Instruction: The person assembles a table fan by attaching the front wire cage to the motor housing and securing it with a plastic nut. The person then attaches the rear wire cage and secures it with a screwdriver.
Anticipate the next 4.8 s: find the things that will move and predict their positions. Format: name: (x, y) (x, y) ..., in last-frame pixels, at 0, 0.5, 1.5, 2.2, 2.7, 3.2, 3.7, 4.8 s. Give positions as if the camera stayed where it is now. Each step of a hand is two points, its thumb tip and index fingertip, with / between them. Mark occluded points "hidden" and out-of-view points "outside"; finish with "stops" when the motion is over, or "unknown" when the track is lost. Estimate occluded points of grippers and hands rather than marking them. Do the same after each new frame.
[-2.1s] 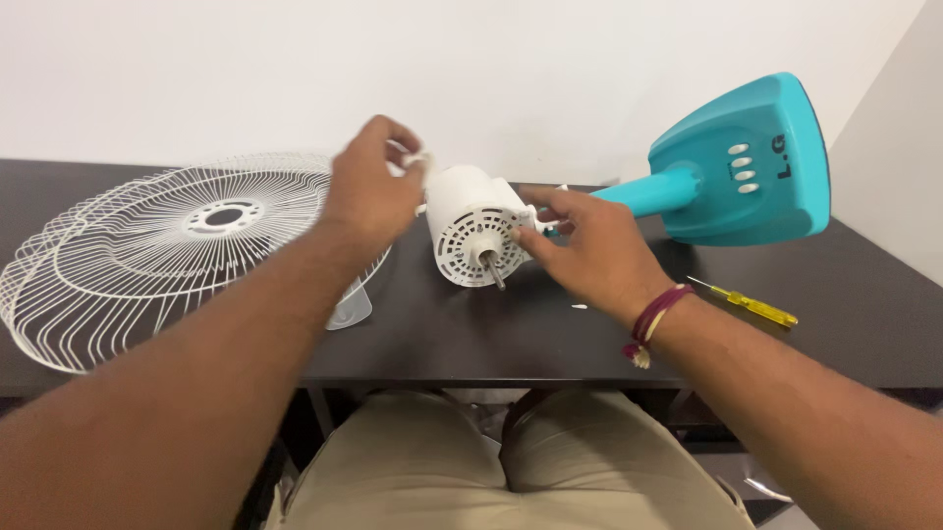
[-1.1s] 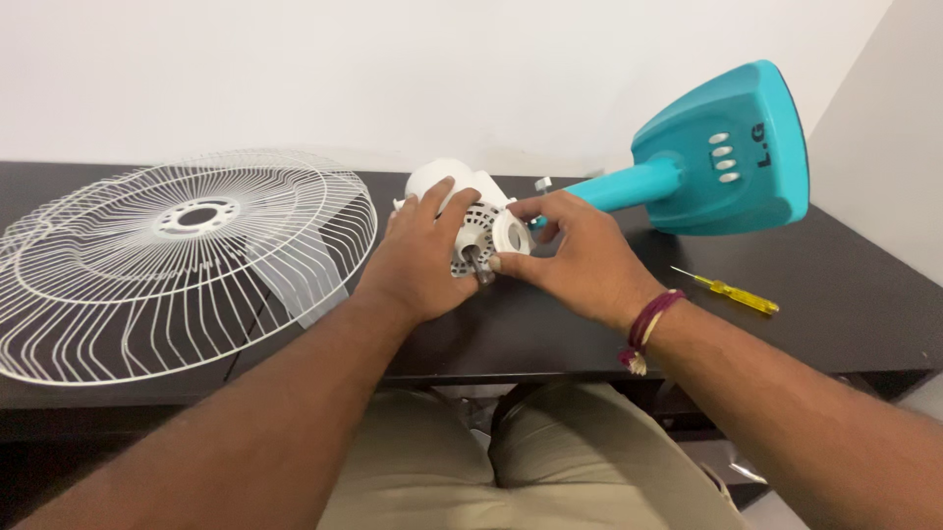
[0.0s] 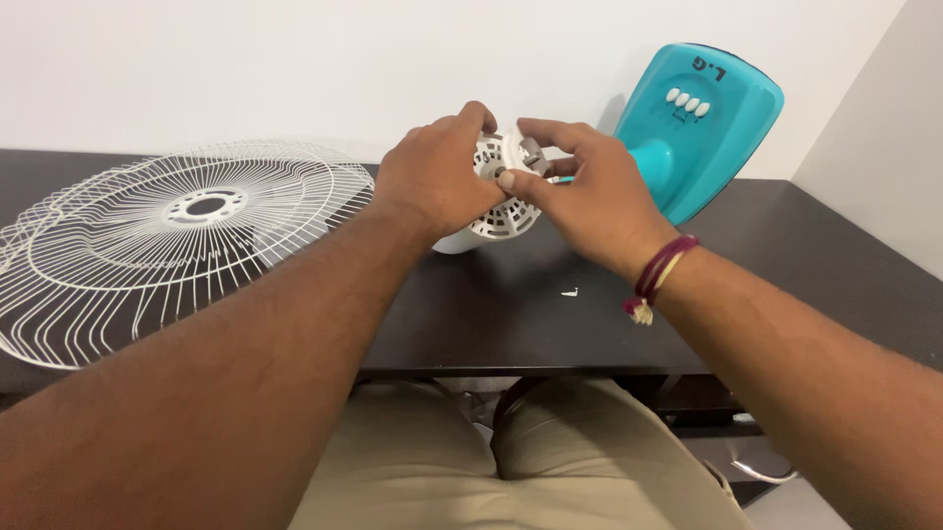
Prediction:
white plastic lock nut: (520, 156) (521, 165) (508, 172) stops
left hand: (511, 188)/(483, 132) (516, 269)/(500, 118) (493, 249)/(467, 128) (492, 245)/(465, 129) (494, 242)/(466, 130) (494, 242)/(466, 140) stops
right hand: (502, 180)/(518, 122) (508, 189)/(524, 139) (502, 205)/(506, 154) (506, 178)/(560, 180) (495, 197)/(520, 132) (495, 203)/(505, 147) (492, 195)/(538, 173) (492, 218)/(516, 141)

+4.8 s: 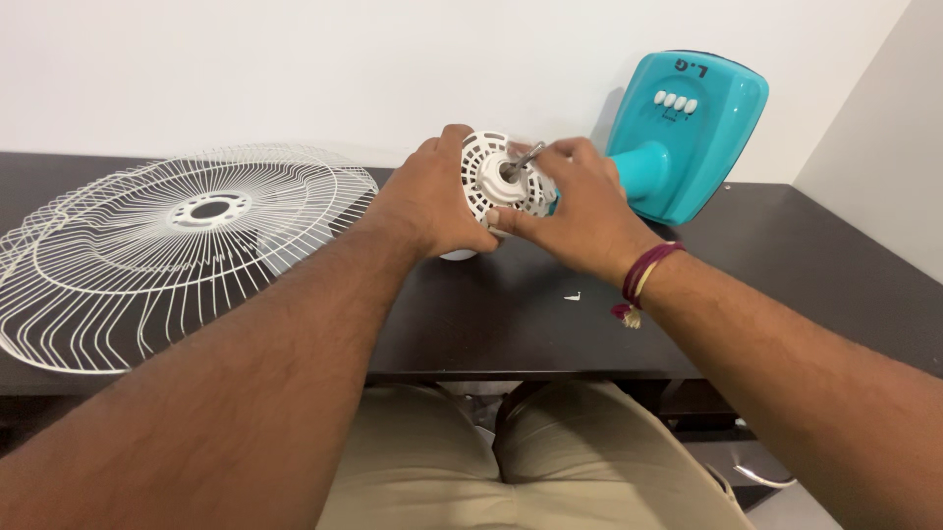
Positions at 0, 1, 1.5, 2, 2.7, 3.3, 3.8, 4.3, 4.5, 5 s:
right hand: (494, 225)/(517, 149) (501, 202)/(518, 155) (478, 201)/(491, 135) (488, 182)/(541, 155) (492, 191)/(515, 134) (498, 145)/(547, 185) (498, 198)/(524, 158) (495, 202)/(513, 130) (496, 205)/(514, 150) (502, 209)/(498, 148)

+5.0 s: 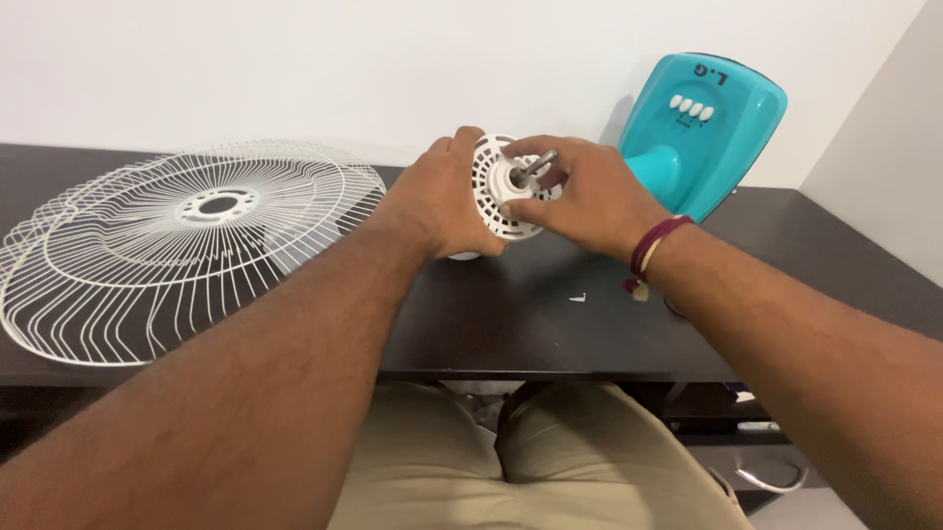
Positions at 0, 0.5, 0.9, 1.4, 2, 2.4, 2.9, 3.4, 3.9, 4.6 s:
right hand: (509, 211)/(506, 151) (504, 165)/(541, 183) (491, 202)/(510, 144) (506, 164)/(559, 193) (512, 209)/(523, 160) (498, 177)/(545, 182) (500, 207)/(511, 153) (498, 183)/(545, 175) (505, 159)/(563, 200) (504, 205)/(554, 180)

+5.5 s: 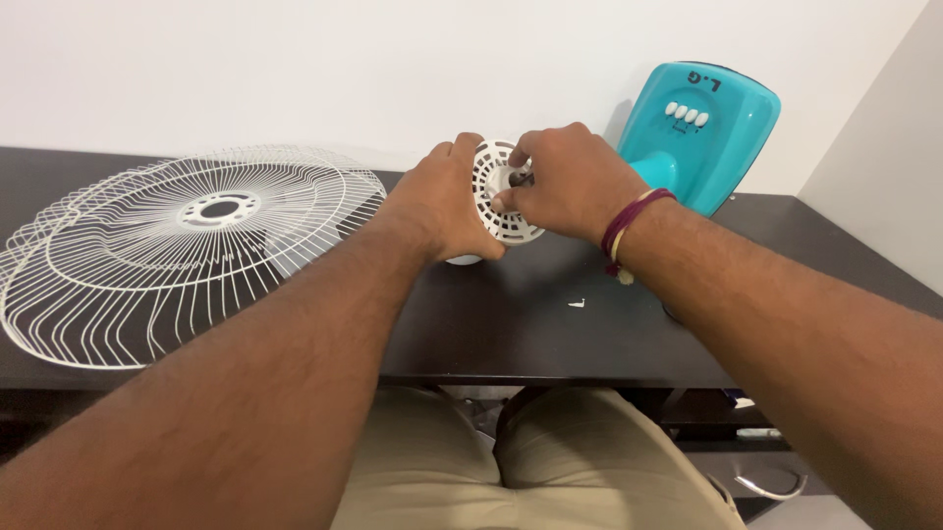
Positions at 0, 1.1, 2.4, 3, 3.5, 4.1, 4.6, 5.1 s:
right hand: (507, 199)/(523, 166) (487, 200)/(511, 147) (506, 205)/(512, 161) (488, 199)/(505, 170) (490, 196)/(507, 167) (488, 198)/(504, 165) (490, 193)/(510, 170) (489, 198)/(505, 158)

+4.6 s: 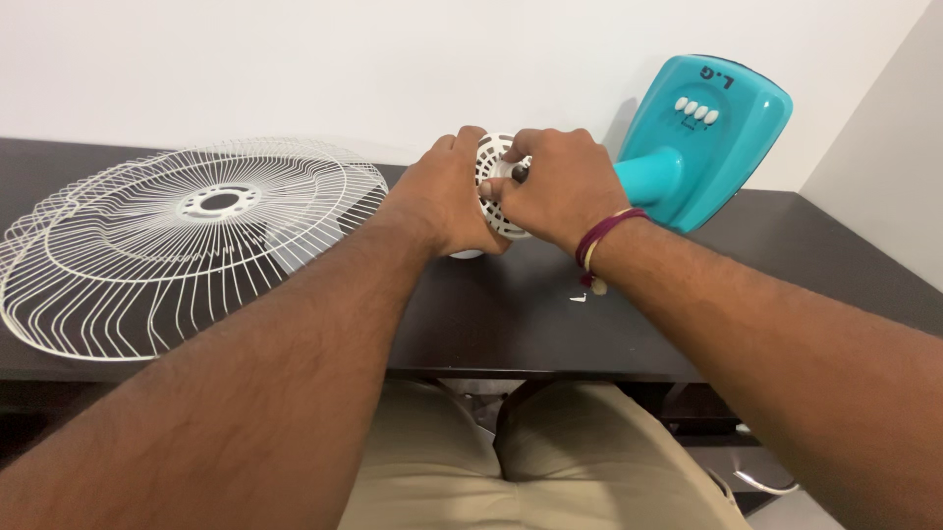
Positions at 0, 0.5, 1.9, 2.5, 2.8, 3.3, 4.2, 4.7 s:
teal table fan body with white motor: (629, 178) (629, 174) (613, 178) (618, 182) (624, 175) (612, 140) (617, 192) (606, 194)
white plastic lock nut: (511, 177) (513, 177) (510, 185) (515, 183) (512, 180) (528, 77) (482, 170) (475, 173)
left hand: (504, 249)/(478, 152) (499, 251)/(477, 141) (500, 255)/(476, 141) (504, 244)/(485, 136) (491, 248)/(477, 127) (476, 142)/(471, 25) (478, 234)/(432, 153) (471, 237)/(421, 155)
right hand: (492, 188)/(512, 165) (491, 193)/(507, 153) (595, 199)/(583, 151) (585, 213)/(581, 181) (585, 209)/(586, 180) (559, 165)/(582, 132) (567, 223)/(567, 186) (551, 223)/(555, 168)

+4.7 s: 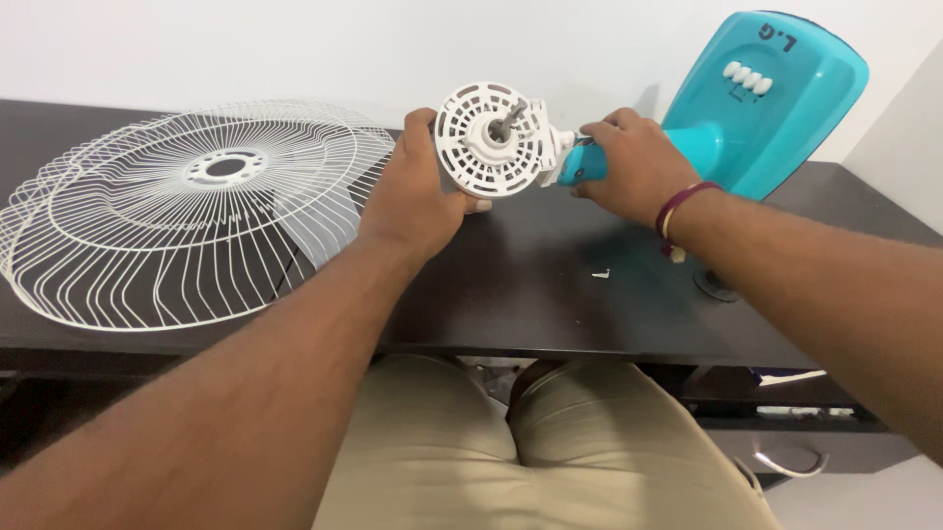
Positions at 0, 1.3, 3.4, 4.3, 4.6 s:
teal table fan body with white motor: (637, 158) (643, 145) (656, 138) (651, 142) (647, 143)
white plastic lock nut: (494, 135) (521, 219) (521, 219) (521, 227) (527, 224)
white wire fan cage: (224, 168) (224, 168) outside (471, 37) (461, 40)
left hand: (488, 204)/(436, 115) (410, 209)/(363, 138) outside (502, 257)/(513, 150) (524, 253)/(520, 149)
right hand: (574, 191)/(581, 131) (583, 191)/(578, 154) (642, 71)/(572, 130) (631, 149)/(610, 152) (631, 145)/(607, 150)

